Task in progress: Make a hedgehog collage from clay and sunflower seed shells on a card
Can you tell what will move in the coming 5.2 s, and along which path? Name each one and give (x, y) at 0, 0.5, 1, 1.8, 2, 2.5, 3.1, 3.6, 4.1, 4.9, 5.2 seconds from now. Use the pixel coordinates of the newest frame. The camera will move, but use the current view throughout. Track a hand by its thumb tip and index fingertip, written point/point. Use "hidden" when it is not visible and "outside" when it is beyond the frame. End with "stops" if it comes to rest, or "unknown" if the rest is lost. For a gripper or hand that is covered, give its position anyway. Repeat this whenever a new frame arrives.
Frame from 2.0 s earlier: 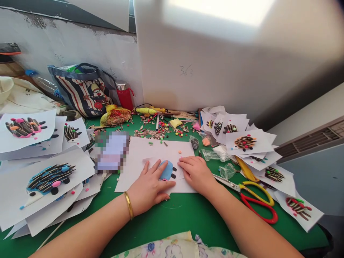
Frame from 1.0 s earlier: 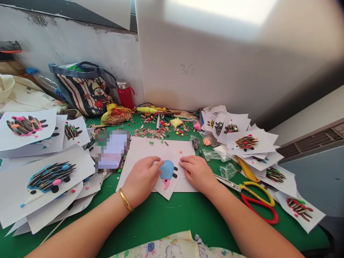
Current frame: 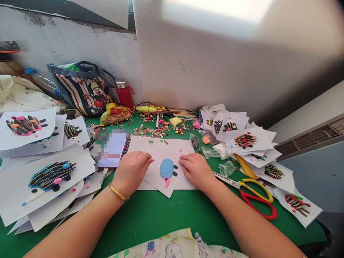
thin pink clay tool: hidden hidden (190, 162) (188, 160) (184, 158) hidden hidden hidden (190, 161) (186, 158) (191, 162)
left hand: (152, 159)/(150, 161) (165, 174)/(162, 173) (179, 196)/(166, 191) (164, 178)/(166, 169) (165, 180)/(166, 171) (166, 181)/(167, 169) (166, 181)/(168, 170) (161, 172)/(166, 167) (160, 172)/(166, 167) (161, 170)/(167, 160) (162, 169)/(167, 159)
right hand: (185, 166)/(178, 163) (184, 166)/(177, 162) (170, 190)/(164, 181) (194, 156)/(189, 148) (189, 163)/(181, 159) (184, 170)/(173, 163) (174, 170)/(169, 161) (175, 174)/(167, 168) (173, 181)/(165, 177) (188, 161)/(183, 157) (199, 152)/(199, 148)

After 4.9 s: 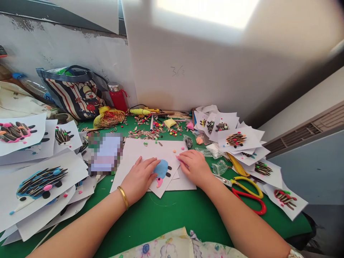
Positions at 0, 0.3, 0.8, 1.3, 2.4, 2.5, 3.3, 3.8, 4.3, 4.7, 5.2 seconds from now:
left hand: (155, 173)/(161, 162) (156, 171)/(161, 161) (158, 178)/(157, 160) (145, 167)/(151, 155) (150, 166)/(152, 160) (151, 167)/(153, 160) (149, 166)/(154, 158) (148, 165)/(152, 157) (151, 165)/(153, 160) stops
right hand: (182, 163)/(177, 159) (193, 153)/(192, 149) (181, 164)/(178, 159) (182, 167)/(171, 163) (179, 175)/(173, 169) (180, 174)/(173, 170) (182, 175)/(174, 173) (183, 174)/(173, 170) (183, 180)/(174, 174) (181, 180)/(171, 174) (184, 179)/(174, 173)

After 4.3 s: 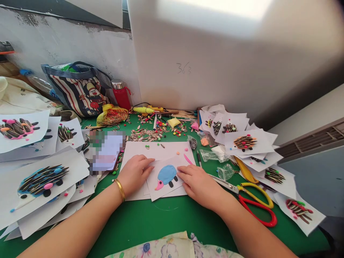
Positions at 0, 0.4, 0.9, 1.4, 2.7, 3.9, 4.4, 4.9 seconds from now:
right hand: (185, 183)/(176, 176) (184, 183)/(174, 176) (187, 183)/(176, 175) (188, 180)/(178, 173) (190, 178)/(178, 169) (180, 188)/(175, 168) (183, 167)/(179, 160) (178, 127)/(170, 118)

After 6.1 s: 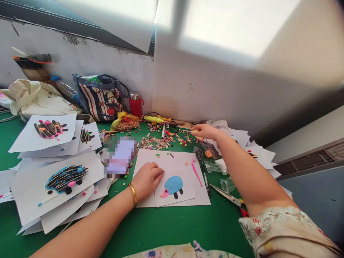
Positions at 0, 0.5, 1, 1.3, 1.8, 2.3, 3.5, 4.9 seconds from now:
small bag of yellow clay: (196, 136) (197, 149) stops
handful of sunflower seed shells: (158, 143) (158, 143) (158, 143) (158, 143) (158, 143) (158, 143) (158, 143) (147, 162)
left hand: (161, 175)/(164, 174) (161, 175)/(165, 174) (161, 175)/(164, 174) (162, 175)/(165, 174) (161, 175)/(165, 175) (161, 175)/(164, 174) (162, 173)/(166, 170) (141, 157)/(144, 152)
right hand: (192, 134)/(193, 133) (189, 143)/(192, 147) (188, 143)/(186, 140) (185, 136)/(182, 132) (177, 142)/(175, 136) (169, 147)/(165, 141) (163, 136)/(163, 136) (144, 148)/(139, 150)

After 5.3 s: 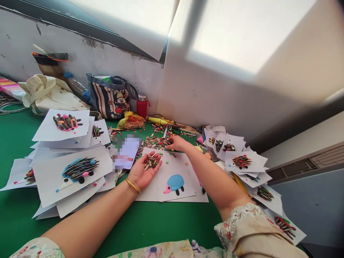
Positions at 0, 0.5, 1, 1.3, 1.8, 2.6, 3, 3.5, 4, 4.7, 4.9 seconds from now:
handful of sunflower seed shells: (151, 162) (152, 162) (153, 162) (151, 162) (152, 162) (152, 159) (149, 163) (152, 159) (152, 160) (161, 160) (161, 158)
left hand: (148, 155)/(152, 152) (148, 156)/(153, 153) (148, 155)/(153, 153) (147, 154)/(152, 151) (148, 156)/(152, 153) (146, 155)/(151, 151) (148, 154)/(149, 148) (148, 154)/(151, 152) (150, 155)/(153, 153) (160, 155)/(162, 152) (160, 153)/(163, 151)
right hand: (166, 149)/(169, 141) (164, 143)/(164, 141) (162, 141)/(160, 141) (150, 151)/(148, 151) (145, 145)/(146, 135) (150, 139)/(147, 138) (144, 157)/(142, 159) (166, 145)/(161, 147) (189, 171)/(179, 163) stops

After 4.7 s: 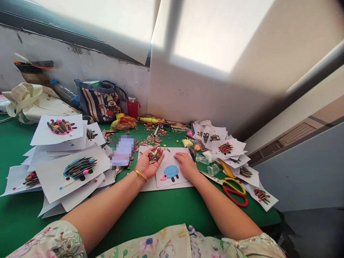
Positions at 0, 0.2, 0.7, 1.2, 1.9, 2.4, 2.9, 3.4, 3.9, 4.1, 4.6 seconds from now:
right hand: (182, 161)/(173, 156) (182, 161)/(174, 156) (183, 162)/(175, 157) (183, 160)/(176, 154) (165, 153)/(160, 153) (173, 154)/(169, 151) (178, 159)/(174, 158) (163, 160)/(162, 158) (165, 155)/(162, 155) (165, 153)/(160, 153) (162, 160)/(159, 157)

